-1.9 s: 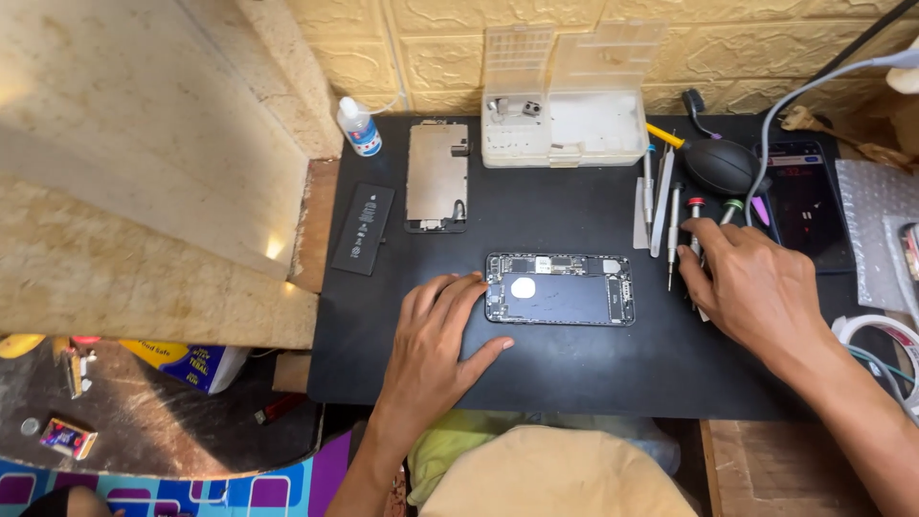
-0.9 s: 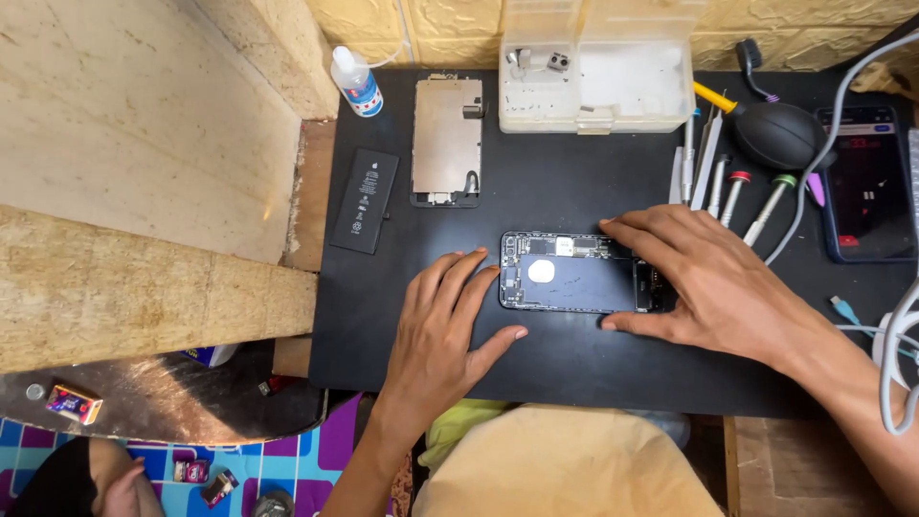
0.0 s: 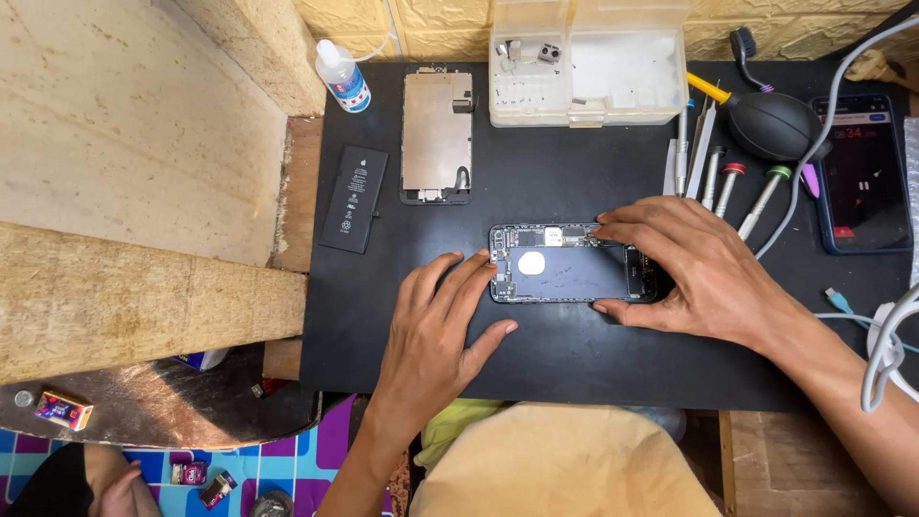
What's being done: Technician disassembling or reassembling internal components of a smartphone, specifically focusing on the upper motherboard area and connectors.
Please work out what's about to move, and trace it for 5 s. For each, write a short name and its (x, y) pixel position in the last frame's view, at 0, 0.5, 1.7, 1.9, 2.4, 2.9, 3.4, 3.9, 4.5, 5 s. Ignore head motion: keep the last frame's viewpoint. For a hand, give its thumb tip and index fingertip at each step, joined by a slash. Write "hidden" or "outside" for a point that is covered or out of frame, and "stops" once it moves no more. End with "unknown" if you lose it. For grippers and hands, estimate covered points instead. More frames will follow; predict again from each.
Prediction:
opened smartphone chassis: (570, 263) (572, 262) (565, 264) (566, 263) (566, 259) (569, 259) (576, 257) (581, 258) (590, 258) (580, 258)
left hand: (512, 324)/(493, 269) (523, 324)/(506, 265) (539, 236)/(550, 235) (539, 236)/(550, 235) (535, 238)/(556, 228) (542, 240)/(560, 235) (551, 243)/(564, 239) (560, 252)/(575, 245) (573, 263)/(575, 238) (575, 271)/(564, 239)
right hand: (604, 310)/(602, 234) (599, 302)/(581, 243) (574, 242)/(583, 243) (579, 243)/(585, 242) (590, 245)/(595, 231) (593, 247)/(596, 229) (597, 246)/(598, 230) (597, 250)/(599, 234) (600, 250)/(601, 234) (593, 254)/(588, 248)

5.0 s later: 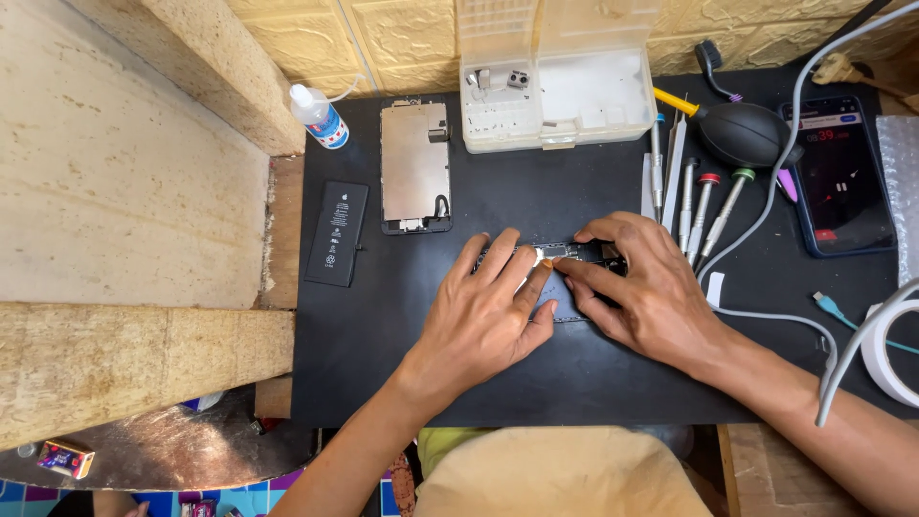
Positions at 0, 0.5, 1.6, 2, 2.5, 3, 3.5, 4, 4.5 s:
left hand: (552, 294)/(540, 262) (546, 290)/(539, 258) (528, 284)/(528, 265) (528, 285)/(528, 267) (528, 280)/(528, 262) (527, 278)/(531, 260) (526, 280)/(531, 261) (524, 290)/(530, 264) (531, 293)/(530, 264)

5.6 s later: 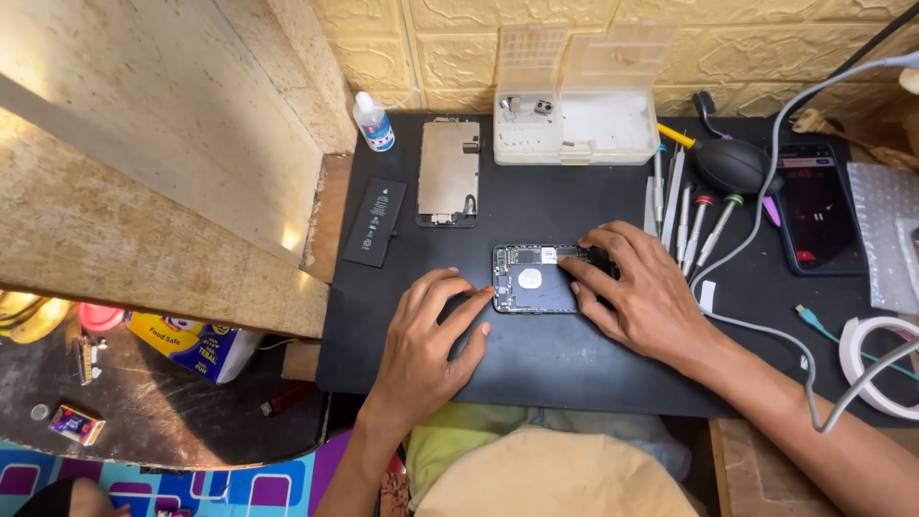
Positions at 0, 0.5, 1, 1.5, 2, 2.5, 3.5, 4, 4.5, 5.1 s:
left hand: (487, 322)/(495, 291) (541, 262)/(547, 258) (540, 261)/(541, 263) (541, 260)/(541, 263) (542, 260)/(540, 264) (540, 258)/(543, 263) (550, 262)/(548, 263) (547, 260)/(547, 260) (549, 265)/(556, 232) (555, 270)/(552, 266)

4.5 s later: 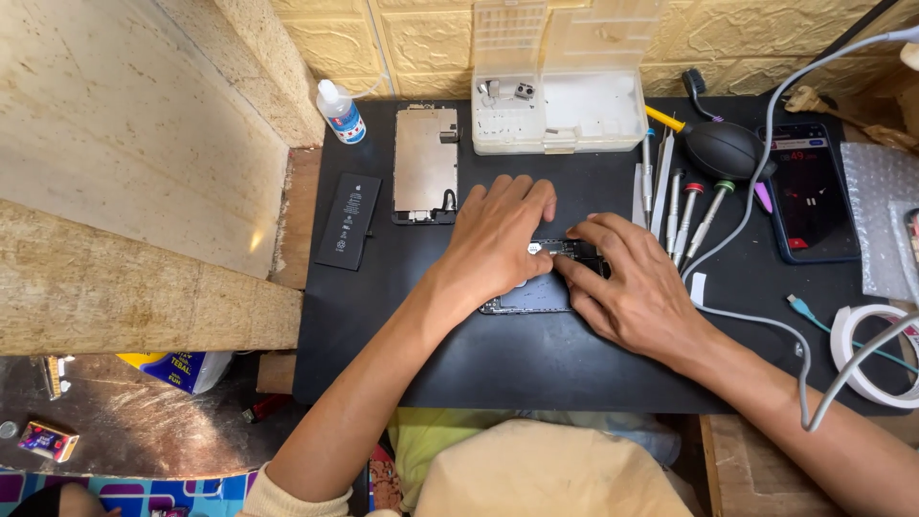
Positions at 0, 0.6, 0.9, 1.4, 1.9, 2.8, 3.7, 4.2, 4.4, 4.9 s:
left hand: (539, 255)/(545, 221) (545, 262)/(542, 257) (556, 288)/(538, 255) (564, 301)/(530, 265) (555, 291)/(537, 259) (552, 261)/(541, 254) (542, 255)/(538, 254) (546, 257)/(541, 256) (546, 255)/(540, 256) (554, 253)/(540, 257)
right hand: (571, 273)/(556, 265) (567, 267)/(560, 255) (587, 253)/(573, 241) (588, 261)/(583, 264) (590, 265)/(583, 268) (579, 267)/(581, 264) (578, 257)/(580, 253) (579, 261)/(580, 262) (581, 259)/(583, 259) (575, 257)/(578, 254)

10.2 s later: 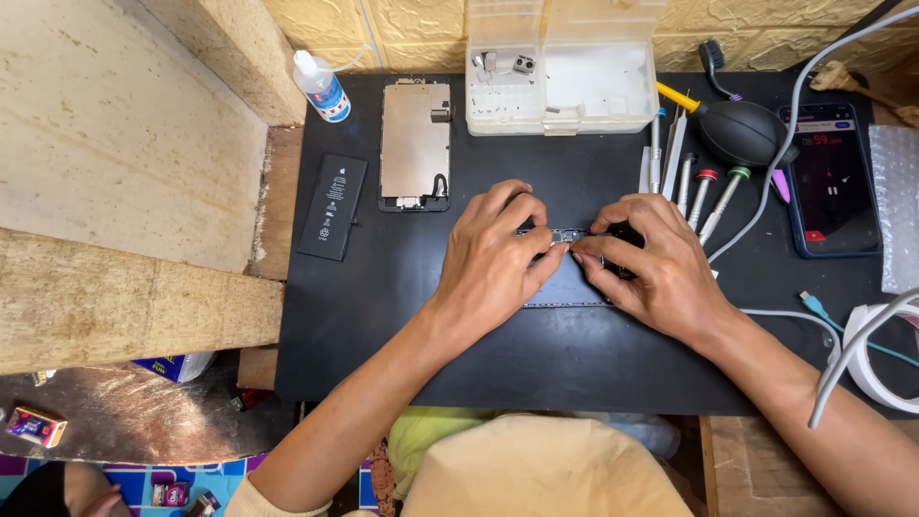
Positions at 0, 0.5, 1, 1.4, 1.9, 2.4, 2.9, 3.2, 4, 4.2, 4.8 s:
left hand: (558, 239)/(539, 251) (557, 239)/(537, 250) (557, 240)/(538, 251) (553, 242)/(551, 225) (555, 246)/(552, 232) stops

